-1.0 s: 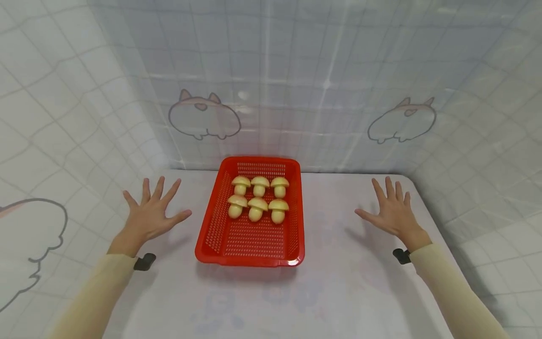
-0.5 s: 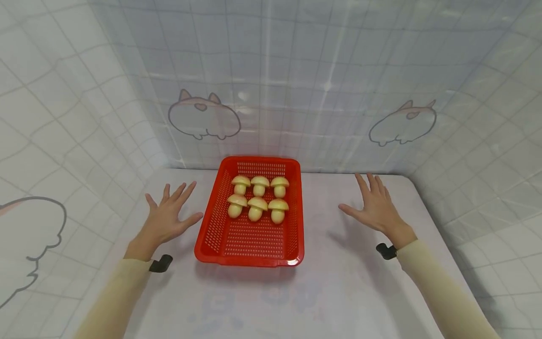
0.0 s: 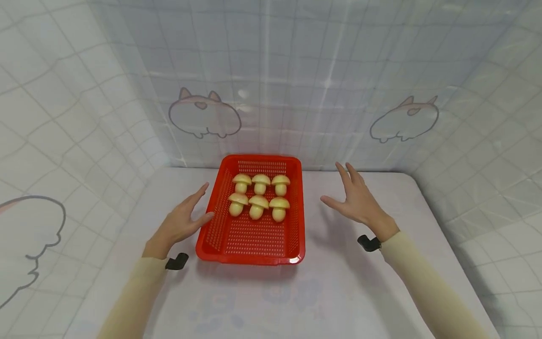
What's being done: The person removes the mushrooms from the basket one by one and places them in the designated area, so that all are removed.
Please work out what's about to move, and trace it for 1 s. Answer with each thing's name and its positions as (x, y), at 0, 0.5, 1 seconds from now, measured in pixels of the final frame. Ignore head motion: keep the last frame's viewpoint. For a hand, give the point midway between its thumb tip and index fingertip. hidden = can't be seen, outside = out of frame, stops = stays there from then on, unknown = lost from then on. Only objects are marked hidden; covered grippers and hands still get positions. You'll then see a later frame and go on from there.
left hand: (202, 200) (211, 202) (214, 204)
right hand: (324, 180) (297, 172) (265, 170)

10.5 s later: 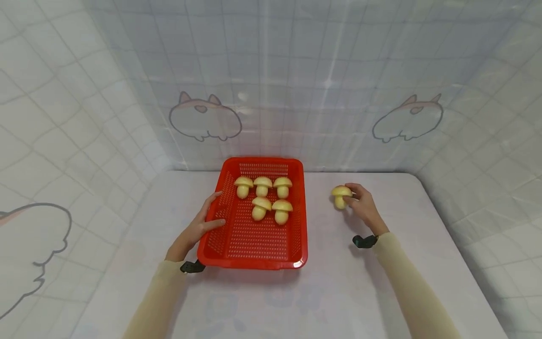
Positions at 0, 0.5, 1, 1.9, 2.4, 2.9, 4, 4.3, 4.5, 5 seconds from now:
right hand: (339, 193) (340, 190) (340, 191) (340, 191) (341, 192) (341, 186) (307, 172) (293, 173) (283, 175) (270, 178)

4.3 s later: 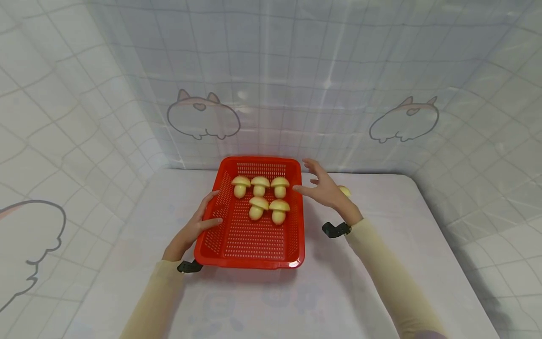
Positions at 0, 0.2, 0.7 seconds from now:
right hand: (291, 173) (282, 175) (268, 178)

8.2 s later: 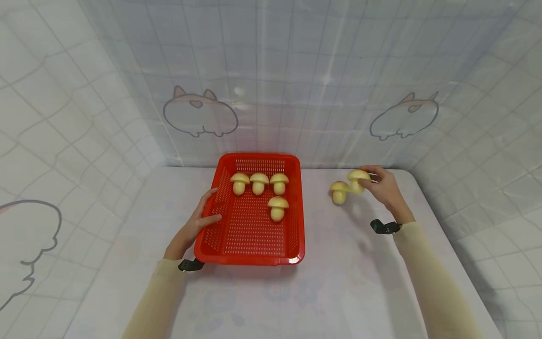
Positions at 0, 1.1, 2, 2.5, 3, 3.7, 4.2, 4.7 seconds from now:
pale yellow toy mushroom: (358, 180) (363, 197) stops
right hand: (355, 174) (359, 190) stops

